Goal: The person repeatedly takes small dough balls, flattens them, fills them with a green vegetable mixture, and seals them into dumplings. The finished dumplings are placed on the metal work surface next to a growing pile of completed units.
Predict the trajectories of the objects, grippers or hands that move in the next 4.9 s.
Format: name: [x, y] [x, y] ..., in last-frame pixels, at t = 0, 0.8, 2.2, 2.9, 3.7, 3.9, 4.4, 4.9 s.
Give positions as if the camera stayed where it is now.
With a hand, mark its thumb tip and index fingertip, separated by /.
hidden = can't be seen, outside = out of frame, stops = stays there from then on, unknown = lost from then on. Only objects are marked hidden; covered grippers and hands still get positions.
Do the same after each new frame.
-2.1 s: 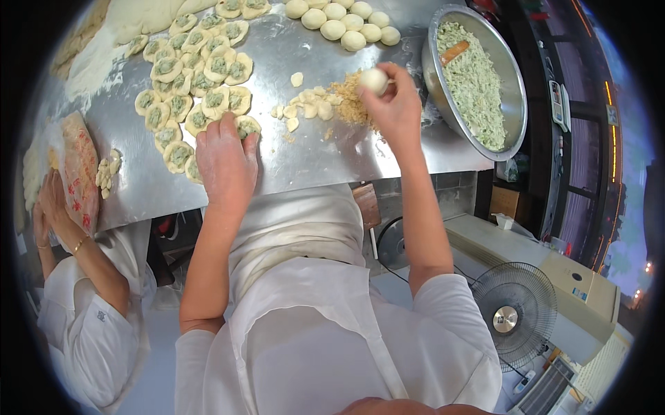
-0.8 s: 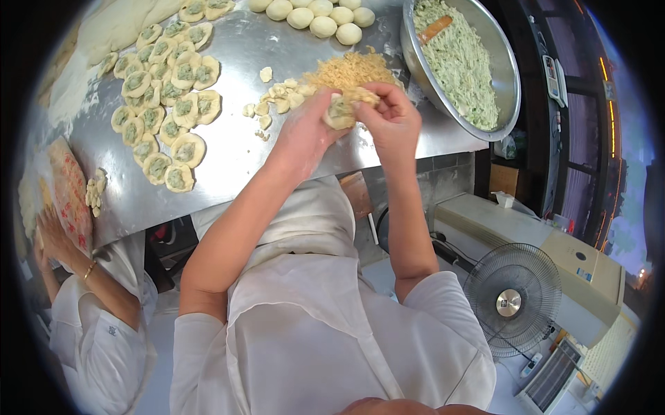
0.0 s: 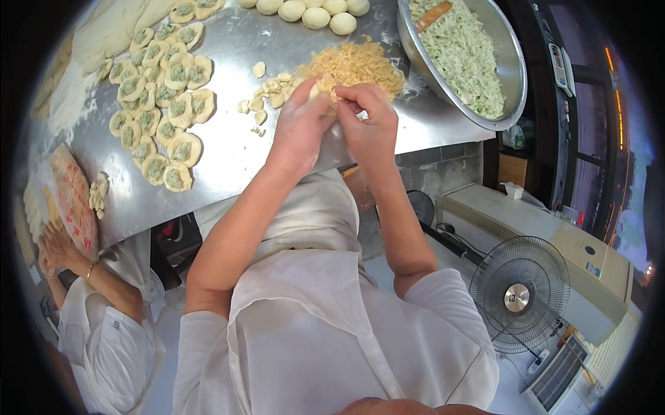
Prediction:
dumpling with green filling: [323, 92] [330, 99] [342, 102] [307, 116] [301, 115] [291, 119] [272, 130] [276, 143]
left hand: [327, 89]/[325, 79] [330, 94]/[328, 88] [327, 89]/[342, 93] [302, 112]/[314, 107] [275, 108]/[302, 101] [254, 115]/[287, 104] [237, 123]/[276, 115] [242, 127]/[286, 131]
right hand: [341, 104]/[339, 91] [317, 125]/[331, 83] [323, 108]/[330, 73] [290, 125]/[291, 88] [278, 115]/[274, 89] [272, 110]/[266, 83] [254, 111]/[243, 109] [266, 120]/[253, 119]

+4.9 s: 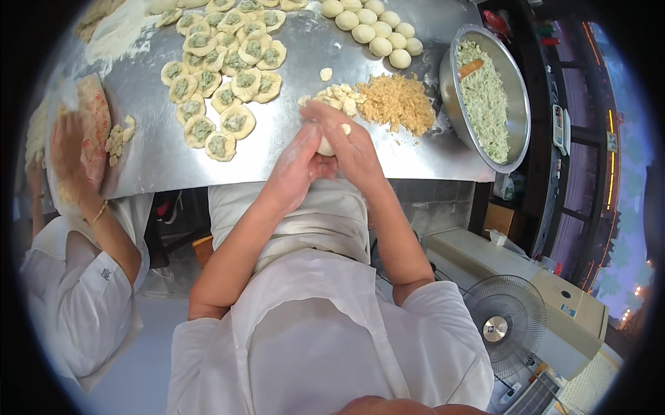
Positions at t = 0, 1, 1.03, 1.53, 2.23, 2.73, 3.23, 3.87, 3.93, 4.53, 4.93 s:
dumpling with green filling: [329, 140] [317, 165] [314, 163] [280, 146] [291, 139] [320, 26] stops
dumpling with green filling: [293, 3] [293, 3] [293, 3] [293, 3] [293, 3] [293, 3] [293, 3] outside [303, 11] [304, 152] [338, 134]
left hand: [307, 117]/[339, 133] [314, 132]/[335, 149] [311, 132]/[331, 149] [300, 144]/[296, 125] [264, 149]/[270, 140] [277, 154]/[283, 145] [282, 163]/[288, 150] [281, 158]/[285, 147] [276, 152]/[276, 137] [306, 141]/[316, 136] [330, 119]/[344, 119]
right hand: [333, 116]/[312, 113] [323, 142]/[330, 134] [321, 138]/[328, 131] [343, 106]/[345, 93] [287, 153]/[290, 119] [315, 35]/[327, 14] outside [296, 4]/outside [297, 23]/[311, 4] [367, 121]/[379, 105] [392, 110]/[397, 103]

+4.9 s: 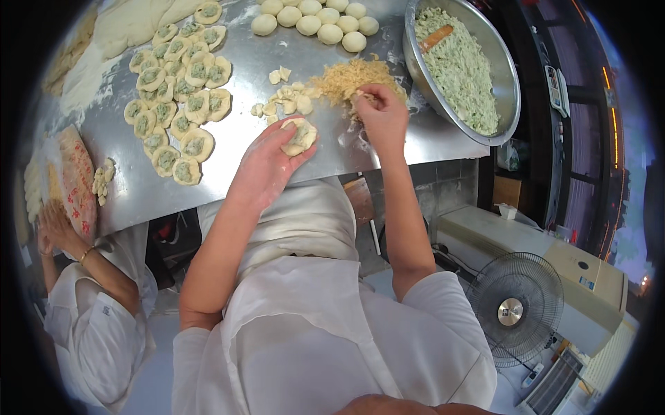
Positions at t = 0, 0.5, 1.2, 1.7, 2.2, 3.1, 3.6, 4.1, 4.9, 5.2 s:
dumpling with green filling: [297, 136] [329, 114] [338, 104] [335, 95] [342, 106] [327, 115] [320, 137] [310, 131] [289, 133] [287, 137]
left hand: [285, 123]/[303, 119] [311, 93]/[335, 96] [331, 89]/[337, 85] [339, 91]/[339, 81] [338, 100]/[341, 97] [335, 110]/[337, 111] [311, 119]/[326, 123] [306, 123]/[318, 121] [268, 119]/[296, 118] [262, 126]/[296, 122]
right hand: [357, 98]/[362, 90] [374, 93]/[378, 91] [351, 112]/[354, 99] [349, 108]/[349, 96] [325, 127]/[345, 85] [313, 133]/[322, 99] [304, 145]/[309, 93] [296, 143]/[301, 103] [282, 128]/[269, 107] [286, 113]/[268, 110]

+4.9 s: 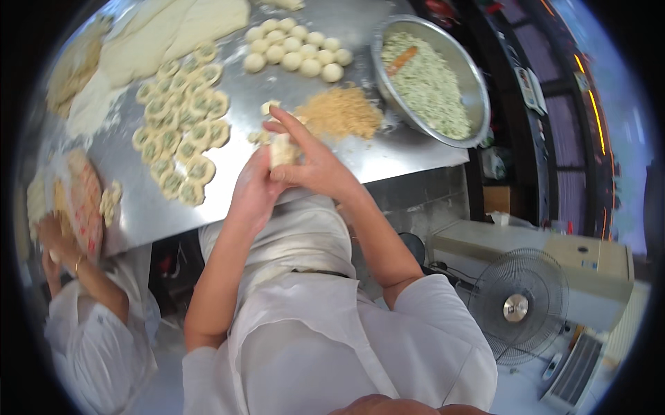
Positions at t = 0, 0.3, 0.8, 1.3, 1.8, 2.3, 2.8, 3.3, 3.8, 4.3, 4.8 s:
dumpling with green filling: [282, 153] [281, 155] [270, 163] [262, 174] [257, 176] [249, 168] [244, 76] [240, 65] [237, 56] [234, 48] [234, 48]
dumpling with green filling: [205, 52] [205, 52] [205, 52] [205, 52] [205, 52] [205, 52] [205, 52] [205, 52] [197, 53] [233, 116] [265, 154]
left hand: [262, 143]/[287, 143] [258, 149]/[287, 145] [249, 154]/[280, 157] [244, 160]/[271, 151] [259, 174]/[258, 156] [221, 186]/[221, 172] [245, 193]/[246, 184] [248, 196]/[248, 185] [249, 196]/[248, 185] [221, 167]/[227, 150] [241, 151]/[263, 141]
right hand: [275, 148]/[263, 132] [277, 135]/[262, 135] [263, 147]/[250, 144] [256, 155]/[247, 151] [262, 172]/[262, 141] [252, 186]/[257, 150] [238, 88]/[246, 64] [223, 51]/[220, 36] [196, 52]/[205, 36] [239, 104]/[233, 92] [280, 144]/[281, 133]

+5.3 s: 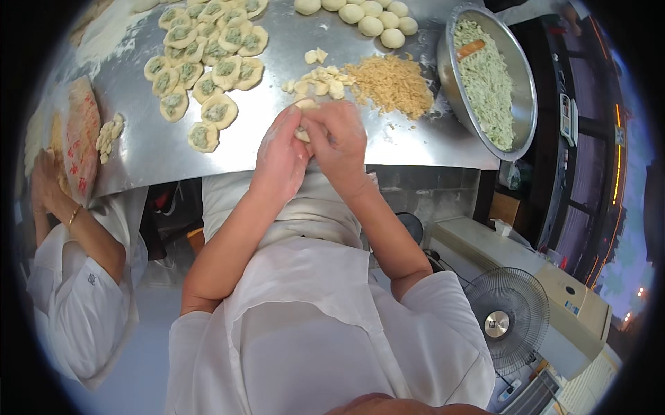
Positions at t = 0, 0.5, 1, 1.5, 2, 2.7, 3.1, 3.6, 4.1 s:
dumpling with green filling: [304, 120] [321, 113] [369, 87] [363, 84] [372, 91] [365, 94] [361, 103] [348, 106] [344, 100]
left hand: [293, 109]/[308, 101] [309, 98]/[327, 93] [354, 64]/[374, 72] [368, 86]/[367, 74] [365, 83]/[369, 79] [353, 77]/[365, 84] [367, 98]/[367, 96] [340, 92]/[352, 93] [351, 104]/[355, 105]
right hand: [308, 122]/[311, 113] [366, 79]/[365, 62] [389, 82]/[391, 73] [368, 97]/[385, 64] [357, 109]/[379, 73] [350, 100]/[367, 61] [347, 112]/[356, 80] [335, 116]/[355, 62] [326, 109]/[331, 78]

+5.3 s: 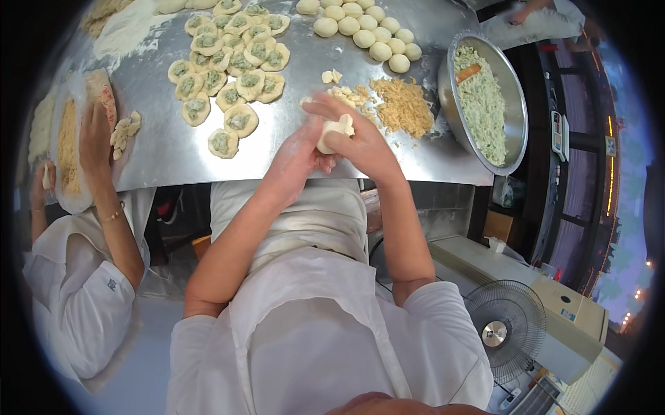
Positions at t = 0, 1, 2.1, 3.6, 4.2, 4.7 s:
dumpling with green filling: [334, 134] [334, 145] [321, 173] [345, 50] [342, 41] [342, 41]
dumpling with green filling: [274, 57] [274, 57] [274, 57] [274, 57] [275, 59] [303, 83]
left hand: [314, 117]/[340, 129] [314, 125]/[345, 146] [318, 142]/[333, 155] [271, 154]/[276, 146] [274, 158]/[279, 147] [271, 143]/[271, 130]
right hand: [327, 118]/[310, 110] [331, 129]/[306, 127] [320, 104]/[335, 107] [332, 61]/[349, 43] [278, 57]/[293, 49] [302, 87]/[311, 64]

